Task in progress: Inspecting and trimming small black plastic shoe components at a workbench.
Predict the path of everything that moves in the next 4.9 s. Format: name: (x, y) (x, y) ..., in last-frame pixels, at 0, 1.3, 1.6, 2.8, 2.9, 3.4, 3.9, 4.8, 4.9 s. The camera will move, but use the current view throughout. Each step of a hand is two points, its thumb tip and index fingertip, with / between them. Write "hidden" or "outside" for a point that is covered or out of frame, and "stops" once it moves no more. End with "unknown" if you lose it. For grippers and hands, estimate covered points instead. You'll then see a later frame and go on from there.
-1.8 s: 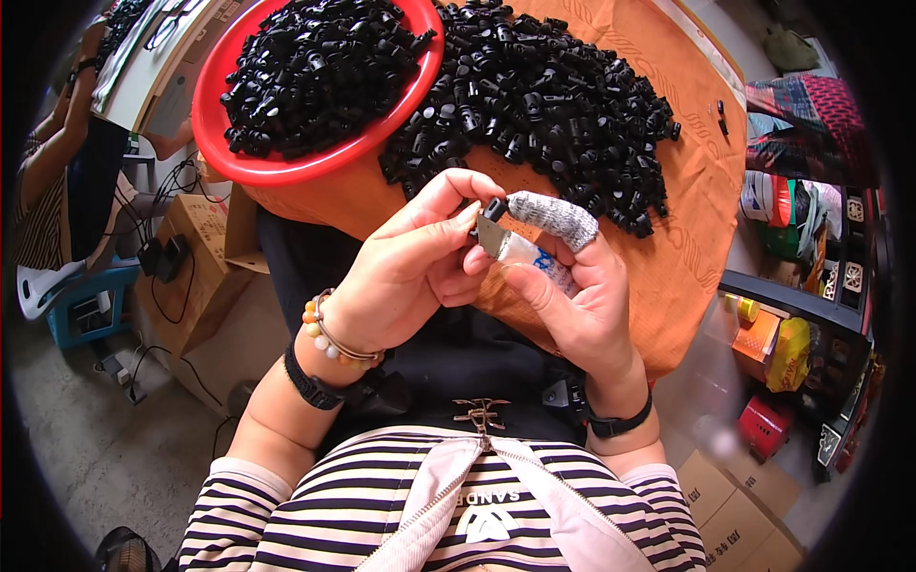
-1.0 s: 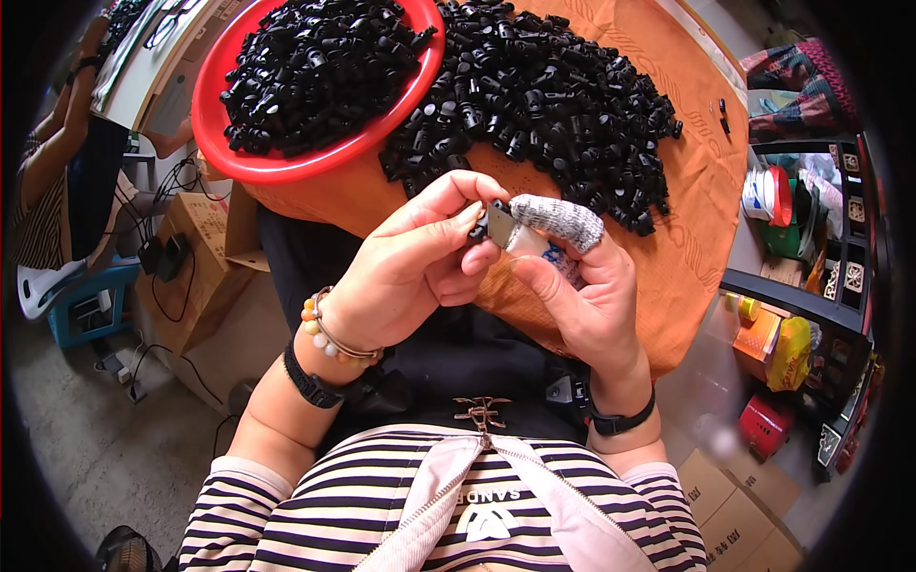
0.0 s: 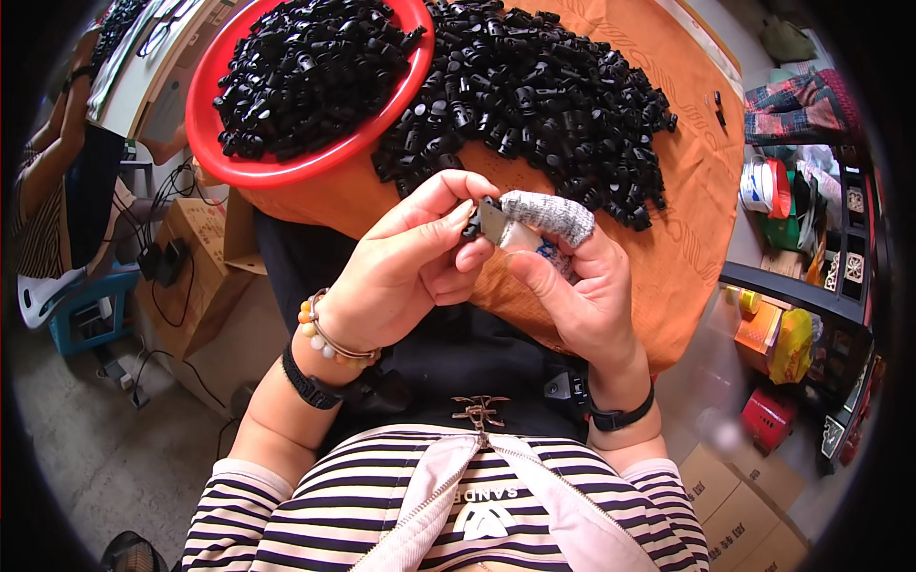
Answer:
small trimming knife with taped handle: (521, 239) (591, 184) (591, 198) (505, 245) (504, 245) (512, 236) (505, 247) (525, 218) (534, 207)
small black plastic component: hidden hidden (567, 194) (479, 209) (479, 209) (467, 229) (479, 209) (475, 219) (476, 220)
left hand: (457, 213)/(488, 192) (359, 146)/(381, 121) (479, 210)/(494, 197) (461, 193)/(476, 190) (460, 195)/(475, 193) (460, 193)/(474, 202) (461, 184)/(472, 195) (460, 191)/(480, 201) (462, 190)/(481, 201)
right hand: (517, 261)/(516, 208) (569, 191)/(620, 144) (565, 208)/(610, 150) (500, 255)/(504, 193) (501, 258)/(505, 196) (506, 253)/(509, 196) (497, 263)/(503, 199) (524, 243)/(523, 187) (533, 227)/(530, 176)

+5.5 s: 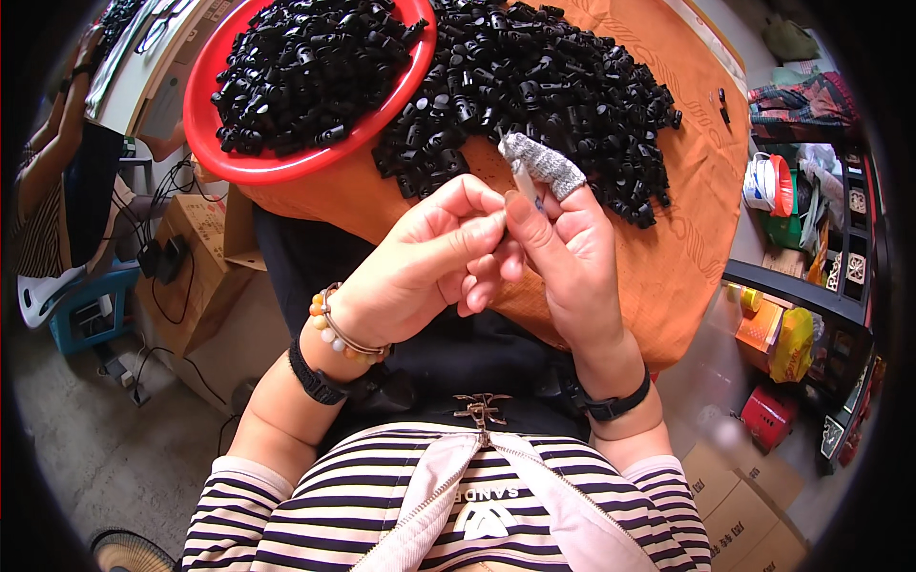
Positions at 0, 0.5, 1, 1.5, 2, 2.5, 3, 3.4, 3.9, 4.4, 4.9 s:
small trimming knife with taped handle: (525, 184) (538, 184) (636, 166) (587, 196) (609, 200) (562, 228) (587, 219) (568, 197) (549, 194) (521, 241) (516, 245)
small black plastic component: (479, 215) (479, 213) (355, 128) hidden hidden hidden hidden hidden hidden hidden hidden
small black plastic component: hidden hidden hidden hidden (580, 190) (512, 205) (483, 206) (497, 226) (508, 229) (487, 202) (490, 205)
left hand: (484, 207)/(505, 213) (462, 188)/(497, 199) (321, 120)/(350, 119) (278, 106)/(315, 68) (501, 216)/(515, 215) (482, 194)/(504, 189) (456, 182)/(492, 187) (476, 191)/(525, 201) (489, 205)/(502, 218) (464, 188)/(486, 180) (464, 192)/(481, 186)
right hand: (522, 206)/(518, 154) (532, 206)/(522, 167) (623, 188)/(620, 153) (575, 206)/(604, 155) (593, 199)/(615, 156) (525, 233)/(560, 163) (543, 228)/(574, 164) (532, 213)/(556, 152) (527, 216)/(534, 154) (516, 260)/(522, 197) (513, 265)/(514, 210)

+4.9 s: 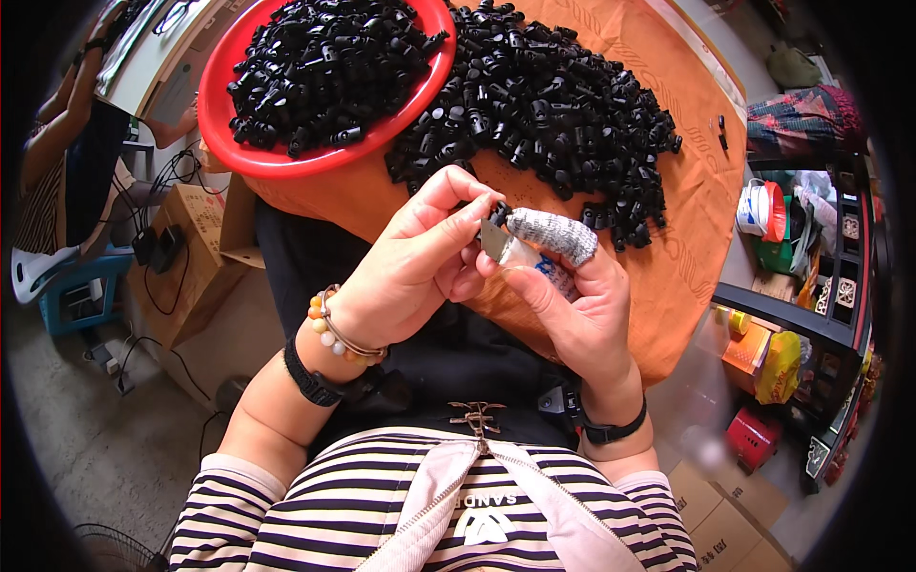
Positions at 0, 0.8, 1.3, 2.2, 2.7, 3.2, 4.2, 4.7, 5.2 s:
small trimming knife with taped handle: (520, 256) (518, 259) (517, 258) (548, 205) (585, 190) (605, 223) (580, 245) (527, 250) (509, 257)
small black plastic component: (497, 216) (497, 217) (493, 216) (494, 225) (457, 197) hidden hidden hidden hidden
small black plastic component: hidden hidden hidden hidden hidden hidden (525, 244) (472, 217) (485, 217)
left hand: (474, 201)/(489, 197) (476, 199)/(484, 200) (471, 200)/(484, 200) (476, 202)/(499, 202) (438, 181)/(464, 173) (210, 140)/(222, 116) (508, 224)/(523, 235) (455, 193)/(480, 203) (453, 191)/(485, 198)
right hand: (516, 274)/(519, 222) (514, 280)/(517, 223) (520, 275)/(514, 223) (537, 229)/(547, 158) (566, 205)/(574, 160) (590, 230)/(616, 184) (531, 277)/(583, 168) (523, 272)/(527, 215) (503, 275)/(507, 223)

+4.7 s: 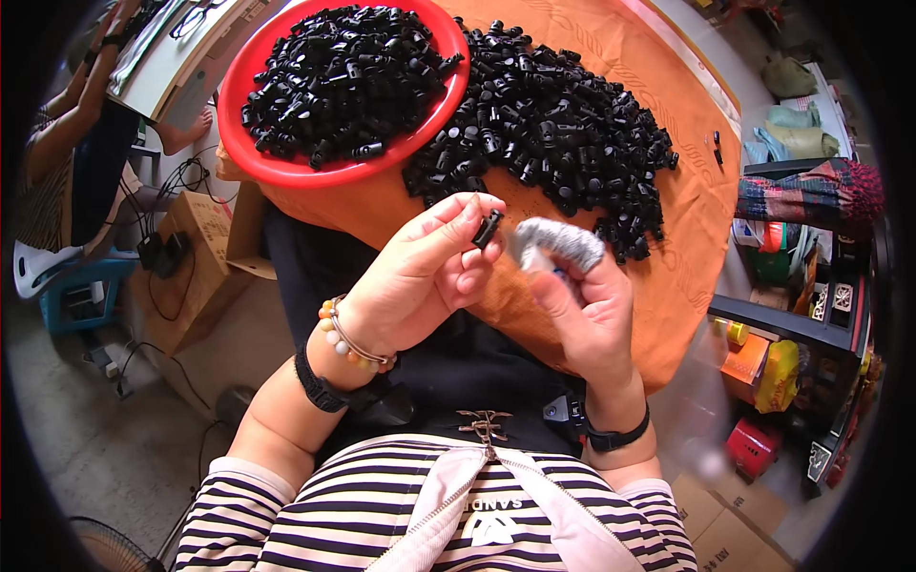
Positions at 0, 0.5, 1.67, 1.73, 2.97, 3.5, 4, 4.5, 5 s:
small trimming knife with taped handle: (537, 260) (520, 266) (514, 266) (512, 267) (542, 211) (541, 198) (609, 241) (621, 243) (577, 250)
small black plastic component: (487, 229) (497, 229) (494, 226) (494, 226) (487, 227) (457, 216) hidden hidden hidden
small black plastic component: hidden hidden hidden hidden hidden hidden hidden (577, 245) (528, 250)
left hand: (471, 206)/(493, 216) (468, 204)/(497, 212) (469, 199)/(490, 207) (468, 200)/(489, 207) (469, 204)/(490, 208) (438, 192)/(466, 197) (238, 142)/(258, 113) (460, 208)/(473, 202) (514, 228)/(545, 245)
right hand: (533, 280)/(536, 228) (514, 283)/(518, 235) (509, 286)/(513, 234) (508, 285)/(514, 233) (538, 235)/(538, 183) (519, 213)/(545, 158) (603, 246)/(623, 202) (579, 266)/(615, 182) (538, 276)/(566, 187)

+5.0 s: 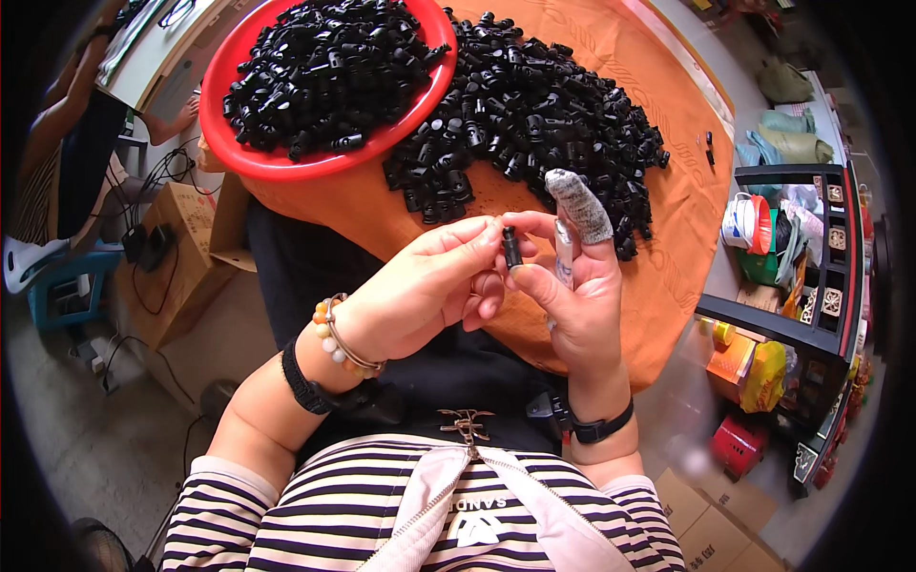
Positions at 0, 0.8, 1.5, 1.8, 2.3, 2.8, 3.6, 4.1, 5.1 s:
small trimming knife with taped handle: (563, 249) (510, 266) (498, 273) (497, 276) (498, 278) (499, 280) (543, 232) (517, 222) (640, 226)
small black plastic component: (511, 247) (479, 227) (475, 236) (473, 239) (473, 239) (474, 242) (476, 244) (455, 235) hidden
left hand: (497, 224)/(529, 243) (464, 209)/(489, 224) (462, 216)/(485, 232) (462, 218)/(485, 237) (461, 215)/(484, 231) (461, 217)/(482, 237) (468, 216)/(478, 251) (445, 210)/(460, 239) (437, 203)/(446, 201)
right hand: (521, 274)/(552, 183) (507, 287)/(510, 232) (492, 297)/(496, 240) (495, 297)/(495, 244) (495, 300)/(496, 244) (494, 303)/(495, 248) (536, 260)/(544, 184) (493, 237)/(513, 182) (630, 222)/(623, 211)

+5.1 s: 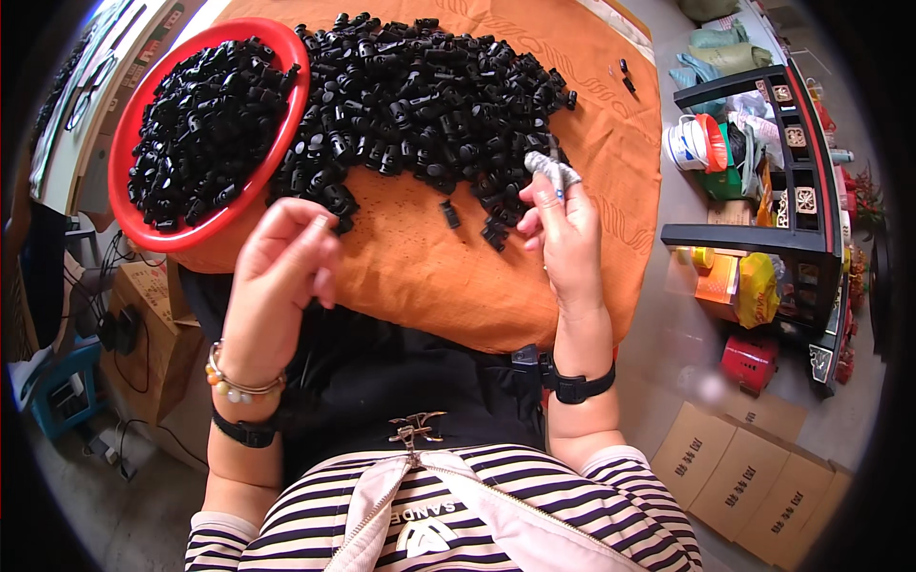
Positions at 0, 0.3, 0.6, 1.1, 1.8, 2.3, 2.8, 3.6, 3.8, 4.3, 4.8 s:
small trimming knife with taped handle: (557, 179) (627, 159) (599, 152) (589, 140) (589, 187) (583, 197) (454, 240) (405, 261) (401, 273) (390, 280) (389, 283)
small black plastic component: hidden hidden hidden hidden hidden (545, 185) (402, 241) (351, 244) (356, 245) (355, 253) hidden
left hand: (316, 227)/(328, 220) (430, 282)/(439, 275) (444, 252)/(450, 244) (496, 300)/(505, 290) (408, 263)/(420, 252) (403, 261)/(415, 254) (355, 222)/(397, 223) (332, 221)/(362, 226) (333, 223)/(358, 227) (332, 233)/(351, 236) unknown
right hand: (542, 177)/(535, 168) (613, 152)/(607, 140) (585, 146)/(572, 133) (575, 133)/(563, 121) (561, 191)/(579, 157) (556, 200)/(572, 161) (425, 260)/(439, 181) (409, 281)/(416, 204) (403, 292)/(404, 217) (390, 294)/(385, 233) (389, 300)/(386, 233)

